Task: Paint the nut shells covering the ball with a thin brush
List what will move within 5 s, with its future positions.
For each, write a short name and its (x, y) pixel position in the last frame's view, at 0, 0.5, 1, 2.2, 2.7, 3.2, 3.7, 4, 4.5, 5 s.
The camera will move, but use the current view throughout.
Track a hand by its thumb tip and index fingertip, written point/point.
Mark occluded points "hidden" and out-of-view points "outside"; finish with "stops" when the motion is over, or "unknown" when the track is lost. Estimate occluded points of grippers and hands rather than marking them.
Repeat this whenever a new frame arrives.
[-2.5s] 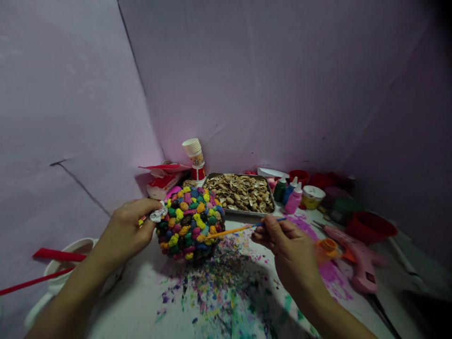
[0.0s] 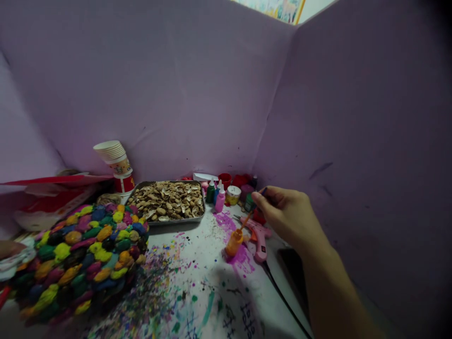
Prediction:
thin blue and orange paintbrush: (251, 213) (249, 217) hidden (155, 262) (157, 265) (160, 261) (157, 264) (165, 266) (172, 255) (163, 269)
right hand: (251, 194)/(263, 214) (248, 209)/(252, 221) unknown

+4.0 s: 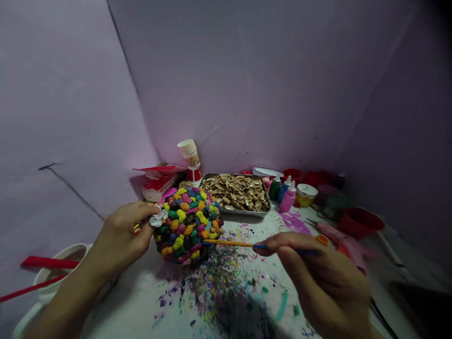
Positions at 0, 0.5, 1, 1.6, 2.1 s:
thin blue and orange paintbrush: (256, 246) (261, 238) (252, 248) (253, 239) (250, 216)
right hand: (276, 247)/(266, 249) (279, 245)/(270, 247) (266, 254)/(256, 257) (267, 236)/(262, 241) (265, 203)/(265, 211)

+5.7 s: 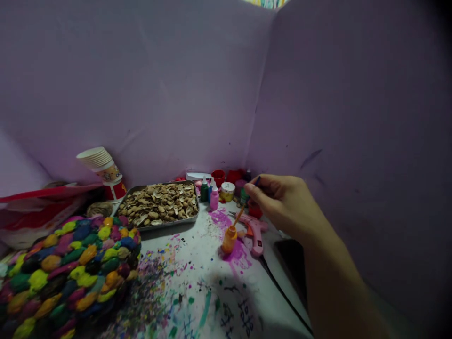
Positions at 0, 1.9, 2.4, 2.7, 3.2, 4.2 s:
thin blue and orange paintbrush: (243, 207) (189, 229) (147, 239) (147, 242) (153, 237) (158, 233)
right hand: (246, 186)/(249, 200) (209, 222)/(204, 220) (171, 225)/(164, 232) (167, 229)/(161, 238) (169, 221)/(175, 228) (176, 217)/(178, 226)

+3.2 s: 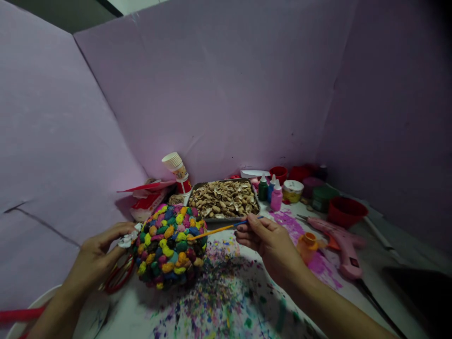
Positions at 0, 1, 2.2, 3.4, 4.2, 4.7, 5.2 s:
thin blue and orange paintbrush: (227, 228) (231, 225) (223, 241) (236, 224) (227, 242) (230, 240) (229, 238)
right hand: (242, 215)/(244, 222) (249, 213)/(246, 221) (232, 235)/(237, 242) (253, 214)/(251, 218) (243, 243)/(234, 242) (246, 242)/(238, 247) (244, 237)/(236, 243)

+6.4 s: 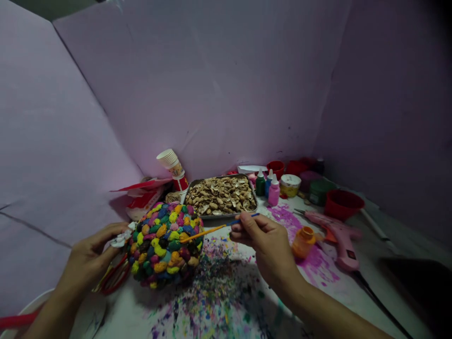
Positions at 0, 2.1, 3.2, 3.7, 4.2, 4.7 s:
thin blue and orange paintbrush: (222, 226) (219, 232) (226, 235) (225, 243) (228, 235) (226, 241)
right hand: (238, 212)/(236, 221) (230, 220)/(236, 232) (243, 234)/(237, 241) (237, 243)/(232, 251) (240, 236)/(236, 242) (236, 240)/(232, 250)

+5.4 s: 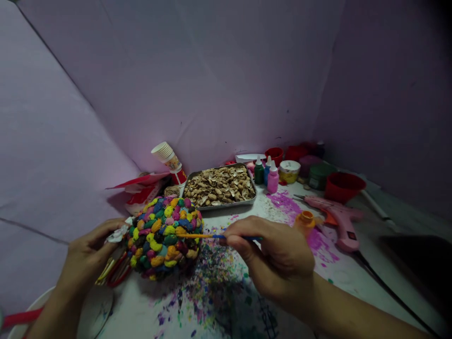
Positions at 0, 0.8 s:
thin blue and orange paintbrush: (218, 236) (234, 199)
right hand: (228, 237)/(224, 247) (249, 207)/(238, 200)

